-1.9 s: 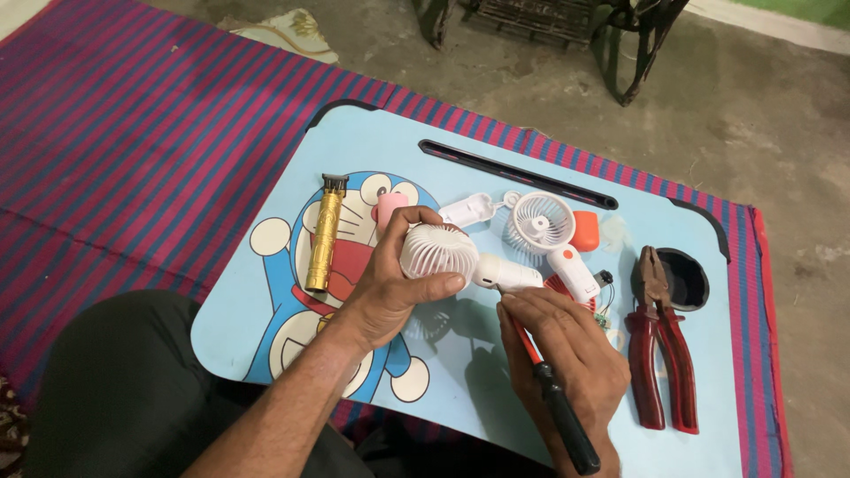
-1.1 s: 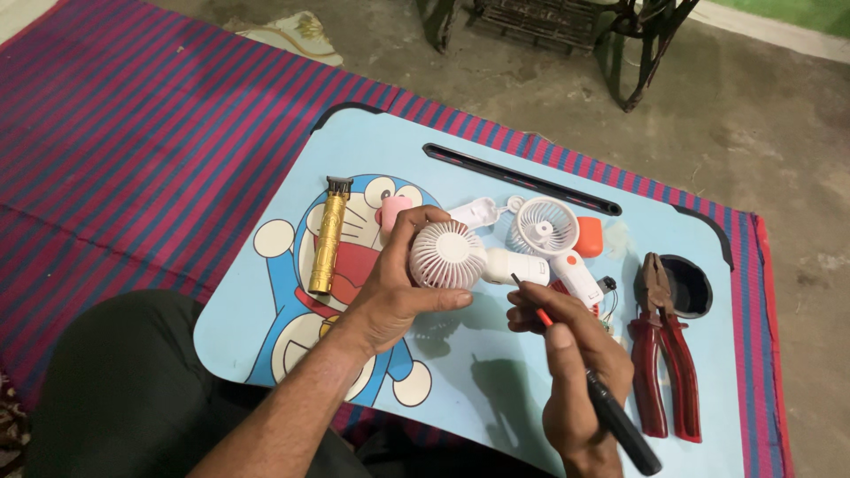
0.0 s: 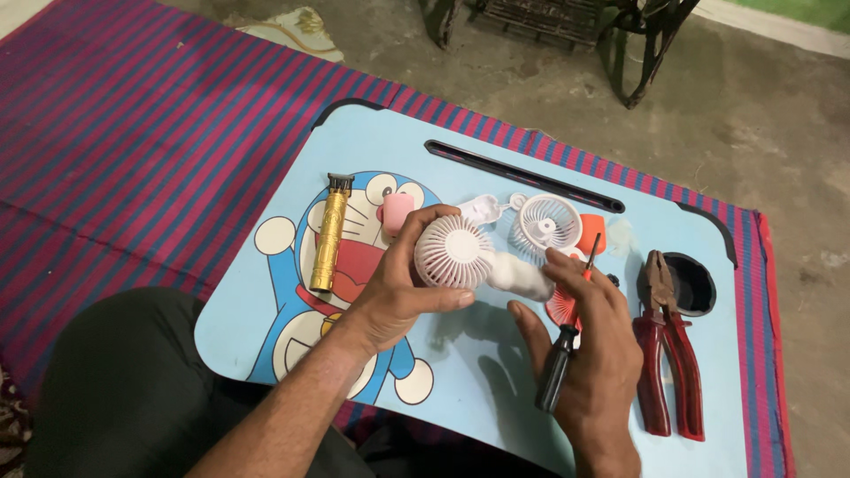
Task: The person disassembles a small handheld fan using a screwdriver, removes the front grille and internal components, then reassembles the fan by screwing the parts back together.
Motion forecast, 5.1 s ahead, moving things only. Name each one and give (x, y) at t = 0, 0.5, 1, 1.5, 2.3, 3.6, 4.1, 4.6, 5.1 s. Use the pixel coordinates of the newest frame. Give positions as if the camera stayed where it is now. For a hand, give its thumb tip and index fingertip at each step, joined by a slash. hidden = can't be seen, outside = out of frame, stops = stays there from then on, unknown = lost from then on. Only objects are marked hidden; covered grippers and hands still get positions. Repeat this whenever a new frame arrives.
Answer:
white handheld fan with pink blades: (478, 262) (472, 259) (461, 256) (462, 257) (462, 260) (464, 256) (469, 264) stops
screwdriver with black handle and red shaft: (570, 325) (561, 328) (544, 328) (545, 332) (542, 334) stops
left hand: (466, 301)/(456, 214) (473, 297)/(469, 218) (475, 295)/(465, 233) (476, 298)/(471, 236) (475, 299)/(472, 239) (470, 288)/(471, 241) (474, 299)/(475, 241) stops
right hand: (514, 305)/(555, 270) (506, 302)/(529, 277) (492, 305)/(512, 279) (493, 308)/(510, 287) (490, 309)/(513, 284) (491, 311)/(516, 285) (483, 311)/(509, 285) stops

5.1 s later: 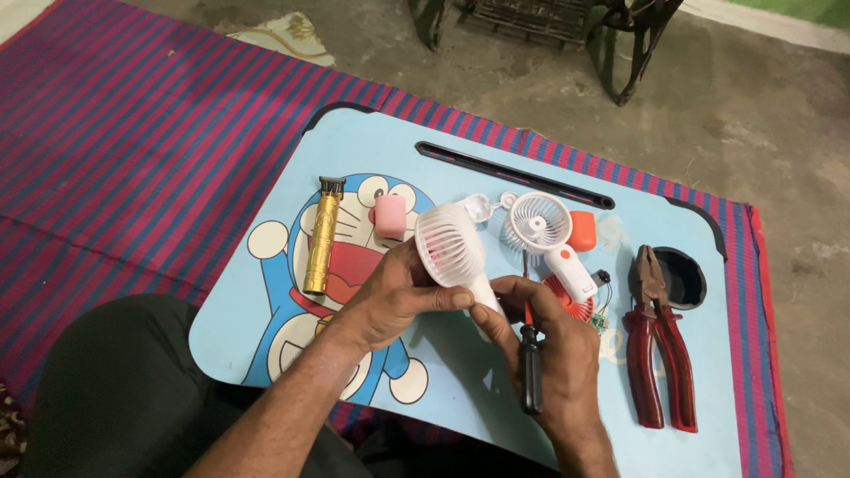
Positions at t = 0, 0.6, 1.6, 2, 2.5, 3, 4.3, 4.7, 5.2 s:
white handheld fan with pink blades: (462, 263) (454, 259) (463, 251) (470, 252) (475, 249) (475, 249) (470, 244) (467, 239) (465, 250)
screwdriver with black handle and red shaft: (529, 333) (553, 333) (579, 337) (568, 334) (568, 325) (557, 326) (553, 322) (523, 306) (516, 311)
left hand: (466, 300)/(470, 244) (459, 290)/(454, 213) (454, 277)/(450, 206) (455, 276)/(451, 209) (456, 277)/(453, 209) (459, 283)/(453, 209) (453, 273)/(450, 207) (451, 269)/(445, 207) (434, 260)/(444, 218)
right hand: (477, 309)/(500, 286) (518, 294)/(528, 267) (578, 307)/(534, 286) (525, 303)/(519, 285) (528, 296)/(517, 282) (519, 296)/(508, 282) (510, 326)/(529, 268) (483, 423)/(531, 242) (496, 322)/(507, 268)

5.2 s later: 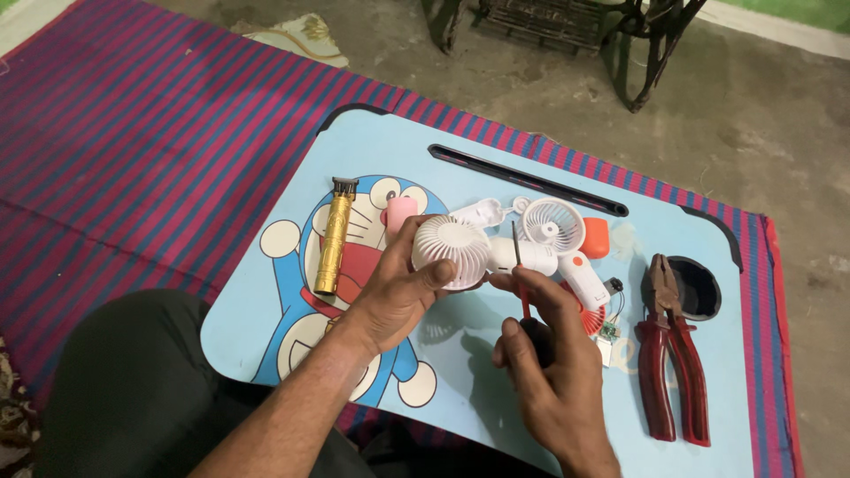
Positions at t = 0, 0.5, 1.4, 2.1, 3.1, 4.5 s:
white handheld fan with pink blades: (478, 254) (474, 243) (457, 223) (470, 228) (467, 230) (474, 235)
screwdriver with black handle and red shaft: (527, 316) (522, 317) (497, 320) (497, 325) (511, 322) (515, 308)
left hand: (447, 263)/(456, 221) (429, 238)/(447, 217) (379, 208)/(456, 215) (408, 218)/(460, 221) (403, 211)/(466, 225) (419, 217)/(468, 217)
right hand: (507, 327)/(519, 273) (506, 323)/(524, 280) (493, 327)/(498, 293) (490, 327)/(498, 286) (501, 342)/(552, 324) (502, 326)/(550, 308)

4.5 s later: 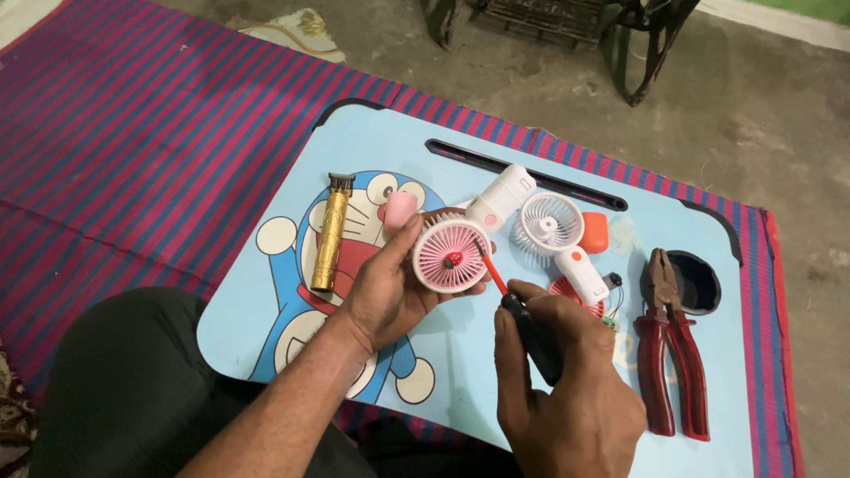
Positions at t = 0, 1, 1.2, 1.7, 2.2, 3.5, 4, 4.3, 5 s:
white handheld fan with pink blades: (471, 231) (475, 244) (475, 245) (477, 244) (475, 245) (472, 250) (473, 252) stops
screwdriver with black handle and red shaft: (513, 304) (531, 283) (527, 285) (526, 282) (523, 280) (519, 290) (518, 293) (518, 290) (546, 292)
left hand: (415, 213)/(465, 213) (422, 221)/(472, 226) (423, 218)/(476, 228) (424, 219)/(476, 227) (423, 222)/(474, 230) (425, 217)/(476, 237) (425, 219)/(478, 236) (424, 220)/(477, 236) (417, 218)/(470, 241)
right hand: (500, 322)/(548, 304) (523, 294)/(572, 277) (519, 299)/(569, 281) (518, 296)/(563, 285) (514, 290)/(559, 280) (488, 282)/(514, 267) (494, 278)/(517, 270) (494, 279)/(516, 272) (522, 284)/(539, 274)

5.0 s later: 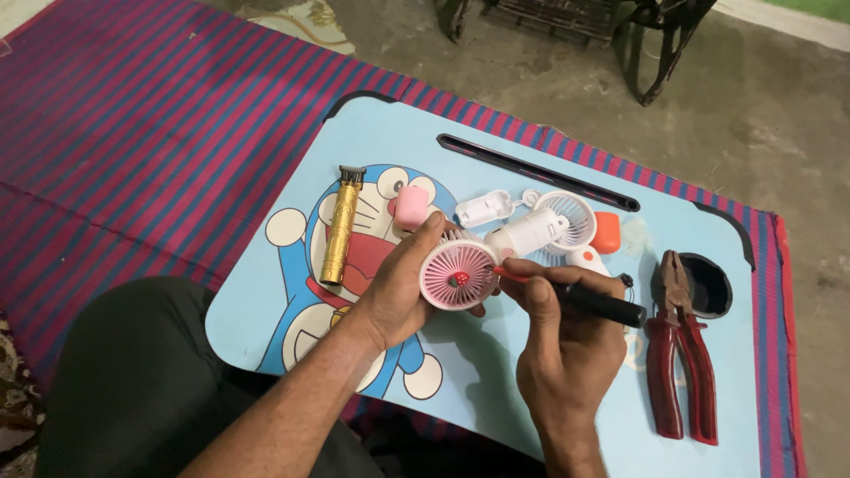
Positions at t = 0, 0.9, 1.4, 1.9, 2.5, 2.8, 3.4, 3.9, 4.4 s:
screwdriver with black handle and red shaft: (560, 292) (556, 300) (542, 305) (541, 304) (555, 312) (566, 311) (576, 318) (556, 328) (585, 344)
left hand: (430, 213)/(482, 238) (429, 213)/(472, 238) (431, 216)/(464, 239) (433, 215)/(467, 240) (431, 215)/(480, 240) (432, 216)/(478, 235) (427, 218)/(473, 226) (423, 210)/(472, 236) (424, 208)/(478, 241)
right hand: (537, 283)/(554, 273) (530, 289)/(548, 280) (510, 290)/(531, 281) (510, 290)/(532, 281) (535, 301)/(556, 287) (552, 298)/(567, 288) (564, 304)/(582, 298) (528, 310)/(563, 300) (564, 323)/(598, 317)

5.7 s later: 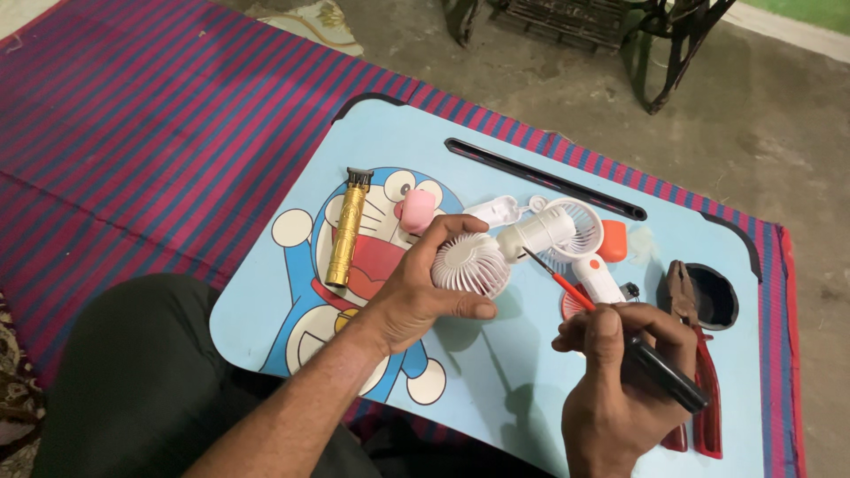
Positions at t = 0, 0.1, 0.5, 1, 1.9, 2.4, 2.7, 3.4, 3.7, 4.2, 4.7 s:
white handheld fan with pink blades: (498, 251) (498, 251) (501, 255) (500, 255) (512, 283) (511, 284) (513, 285) (518, 295) (508, 303) (503, 301) (483, 266)
screwdriver with black handle and red shaft: (612, 327) (610, 327) (608, 328) (641, 332) (606, 283) (606, 286) (607, 289) (580, 300) (563, 303) (559, 302) (544, 291)
left hand: (490, 314)/(486, 230) (489, 309)/(486, 230) (487, 309)/(487, 231) (482, 305)/(485, 233) (483, 331)/(502, 251) (481, 328)/(502, 250) (484, 326)/(504, 245) (535, 348)/(546, 275) (531, 346)/(542, 284) (528, 342)/(528, 284) (507, 293)/(500, 236)
right hand: (606, 311)/(620, 312) (607, 311)/(615, 312) (604, 314)/(609, 309) (645, 331)/(634, 316) (570, 295)/(600, 263) (569, 300)/(603, 266) (565, 303)/(600, 269) (532, 323)/(570, 285) (525, 331)/(558, 290) (518, 334)/(552, 288) (531, 309)/(535, 276)

